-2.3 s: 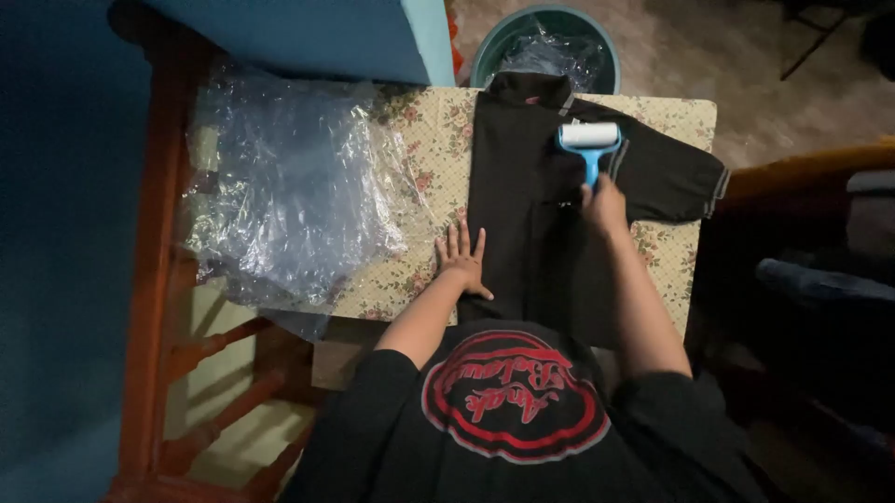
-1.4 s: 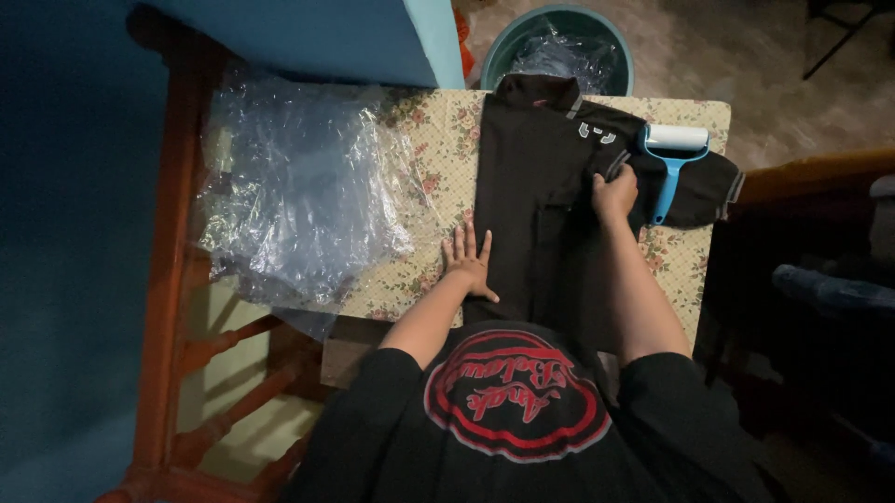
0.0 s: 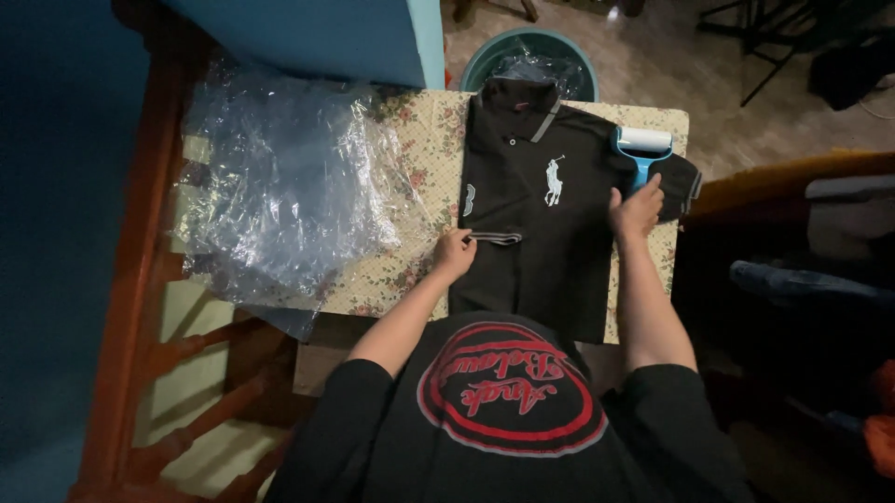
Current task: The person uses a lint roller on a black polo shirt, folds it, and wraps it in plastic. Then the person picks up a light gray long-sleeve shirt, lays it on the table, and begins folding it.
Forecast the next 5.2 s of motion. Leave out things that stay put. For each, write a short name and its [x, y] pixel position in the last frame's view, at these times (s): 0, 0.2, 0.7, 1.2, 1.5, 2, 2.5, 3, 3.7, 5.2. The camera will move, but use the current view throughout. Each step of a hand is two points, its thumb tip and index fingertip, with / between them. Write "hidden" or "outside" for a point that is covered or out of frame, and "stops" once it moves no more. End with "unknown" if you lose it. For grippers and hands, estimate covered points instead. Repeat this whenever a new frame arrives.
blue lint roller: [643, 155] [645, 156] [490, 217] [501, 155] [509, 231] [572, 190] [599, 191] [604, 116] [590, 169] [480, 244]
left hand: [475, 240]/[473, 230] [477, 246]/[473, 236] [488, 280]/[490, 248] [489, 280]/[492, 243] [488, 277]/[491, 241] [479, 286]/[481, 249] [489, 276]/[478, 239] [492, 206]/[479, 171] [493, 303]/[490, 265] [456, 317]/[445, 311]
right hand: [614, 191]/[662, 172] [629, 191]/[643, 185] [490, 251]/[502, 244] [499, 184]/[508, 184] [510, 266]/[517, 257] [562, 222]/[571, 218] [589, 225]/[597, 219] [594, 150]/[604, 144] [580, 209]/[592, 200] [545, 315]/[547, 297]

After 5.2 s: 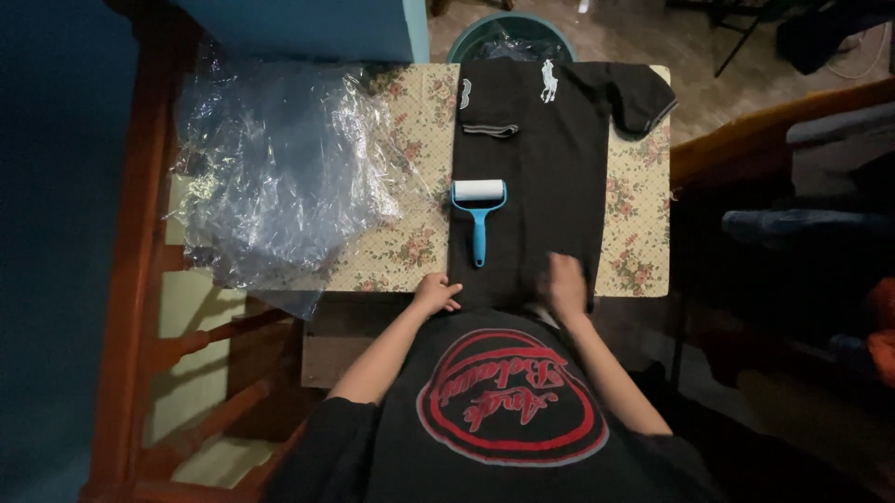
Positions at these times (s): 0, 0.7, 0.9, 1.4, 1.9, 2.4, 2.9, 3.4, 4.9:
blue lint roller: [478, 208] [498, 232] [506, 174] [463, 243] [473, 181] [502, 202] [503, 191] [464, 192] [613, 143]
black polo shirt: [531, 182] [532, 176] [535, 176] [533, 174] [534, 173] [532, 172] [531, 167] [529, 175] [525, 153]
left hand: [460, 286]/[449, 284] [458, 296]/[448, 295] [456, 295]/[447, 294] [458, 296]/[447, 289] [454, 298]/[444, 290] [455, 299]/[445, 287] [456, 297]/[442, 287] [454, 295]/[439, 291] [445, 191]/[443, 184]
right hand: [550, 272]/[550, 254] [498, 264]/[507, 239] [505, 200]/[511, 184] [460, 272]/[473, 262] [461, 206]/[474, 198] [498, 227]/[508, 220] [492, 218]/[505, 212] [464, 219]/[472, 209] [598, 165]/[603, 167]

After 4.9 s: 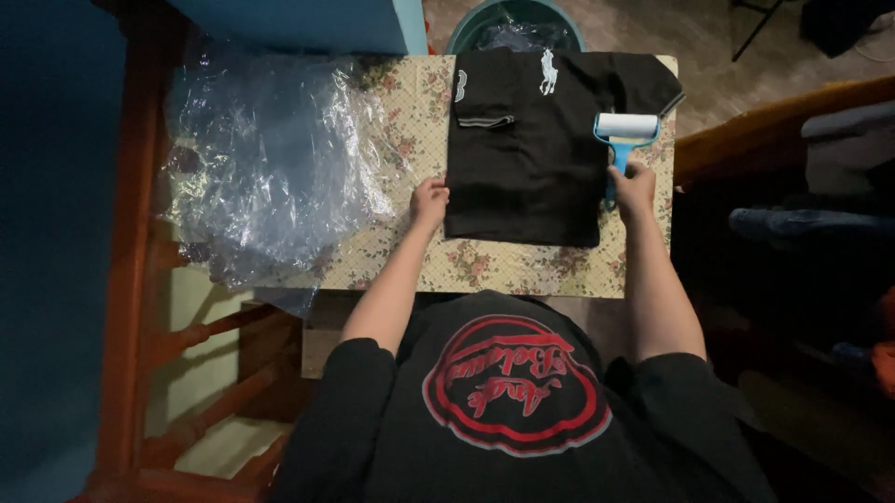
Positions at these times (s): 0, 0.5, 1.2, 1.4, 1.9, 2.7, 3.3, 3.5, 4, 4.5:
blue lint roller: [624, 141] [482, 217] [498, 218] [502, 200] [516, 207] [500, 182] [402, 182] [383, 171] [380, 180] [380, 180]
black polo shirt: [531, 151] [535, 149] [535, 149] [535, 149] [532, 164] [537, 175] stops
left hand: [448, 190]/[446, 182] [468, 268]/[476, 238] [473, 260]/[476, 234] [474, 249]/[479, 234] [467, 297]/[478, 284] [481, 272]/[473, 270] [412, 193]/[410, 194] [391, 183]/[387, 182] [456, 245]/[442, 227] [458, 272]/[450, 270]
right hand: [607, 164]/[613, 166] [485, 243]/[496, 243] [497, 240]/[506, 244] [497, 224]/[504, 230] [519, 233]/[527, 230] [495, 207]/[508, 210] [523, 237]/[537, 215] [571, 233]/[597, 212] [567, 254]/[575, 251] [581, 293]/[597, 289]

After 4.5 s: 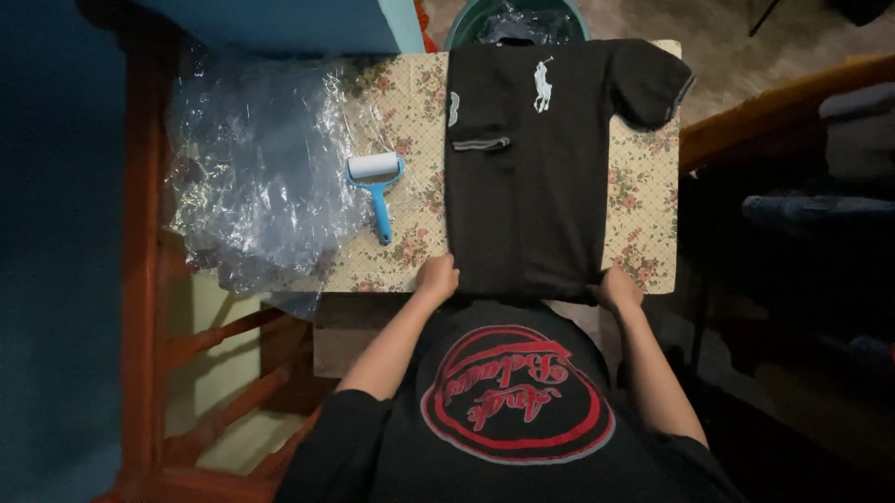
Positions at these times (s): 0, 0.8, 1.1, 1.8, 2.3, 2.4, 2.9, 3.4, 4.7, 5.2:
black polo shirt: [529, 170] [525, 163] [528, 165] [514, 167] [507, 173] [505, 172] [493, 165] [490, 170] stops
left hand: [458, 271]/[450, 269] [477, 204]/[466, 199] [499, 149]/[488, 140] [523, 82]/[519, 66] [518, 63]/[515, 40] [510, 62]/[506, 36] [447, 103]/[428, 78] [463, 251]/[454, 243] [460, 269]/[449, 259] [456, 248]/[452, 239]
right hand: [583, 288]/[601, 283] [632, 121]/[655, 119] [611, 104]/[633, 92] [556, 195]/[572, 180] [570, 272]/[573, 262] [570, 272]/[569, 247] [471, 298]/[474, 276] [526, 268]/[542, 258] [521, 272]/[536, 263] [525, 243]/[535, 233]

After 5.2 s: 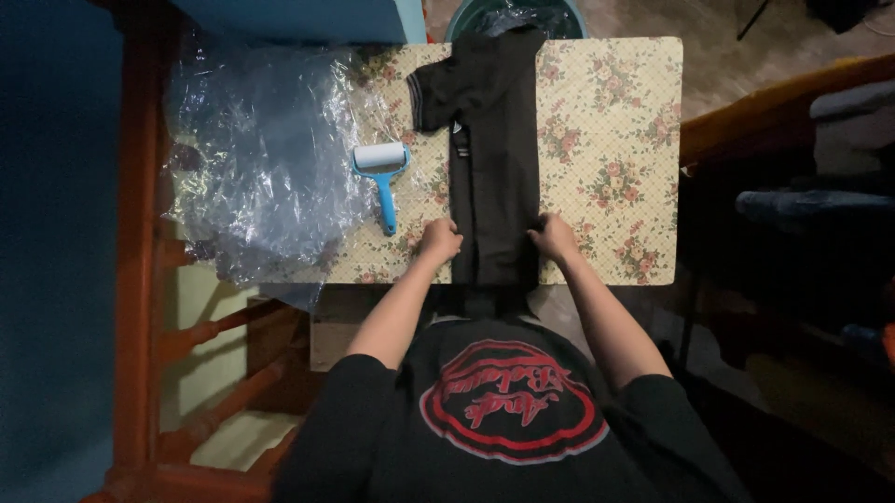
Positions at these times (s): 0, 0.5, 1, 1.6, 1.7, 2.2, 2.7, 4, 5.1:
blue lint roller: [382, 173] [382, 173] [382, 173] [382, 173] [382, 173] [382, 173] [382, 173] [379, 166] [511, 171]
black polo shirt: [495, 165] [492, 167] [492, 164] [491, 157] [489, 153] [487, 148] [491, 143] [484, 155] [484, 155]
left hand: [459, 238]/[454, 230] [457, 282]/[453, 282] [452, 221]/[446, 224] [442, 126]/[423, 113] [440, 116]/[414, 99] [447, 119]/[441, 113] [462, 115]/[461, 105] [386, 192]/[368, 168] [470, 195]/[458, 160]
right hand: [528, 233]/[537, 223] [531, 284]/[534, 276] [531, 257]/[538, 255] [503, 147]/[502, 116] [496, 129]/[489, 97] [498, 117]/[498, 112] [534, 116]/[539, 105] [490, 202]/[488, 175] [507, 203]/[513, 193]

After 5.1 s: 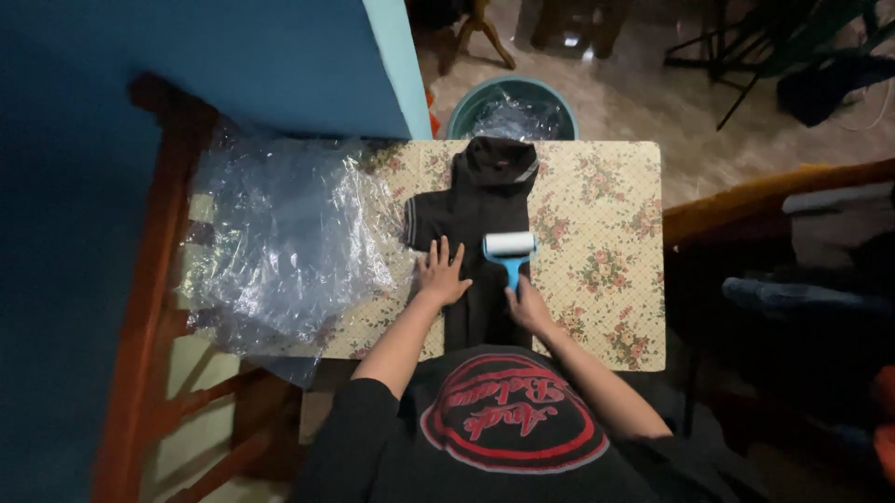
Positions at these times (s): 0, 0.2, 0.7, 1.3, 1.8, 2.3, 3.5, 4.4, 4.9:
blue lint roller: [510, 257] [516, 208] [504, 242] [514, 180] [529, 266] [508, 244] [598, 204] [598, 204] [577, 208]
left hand: [471, 281]/[460, 247] [472, 279]/[460, 247] [474, 279]/[459, 247] [474, 278]/[455, 245] [455, 218]/[447, 198] [448, 192]/[443, 197] [423, 235]/[401, 228] [422, 233]/[405, 221] [481, 302]/[470, 258]
right hand: [506, 288]/[512, 277] [513, 234]/[517, 230] [500, 278]/[510, 268] [508, 200]/[517, 197] [528, 299]/[536, 291] [511, 278]/[516, 268] [549, 204]/[557, 183] [544, 180]/[550, 160] [569, 241]/[582, 239]

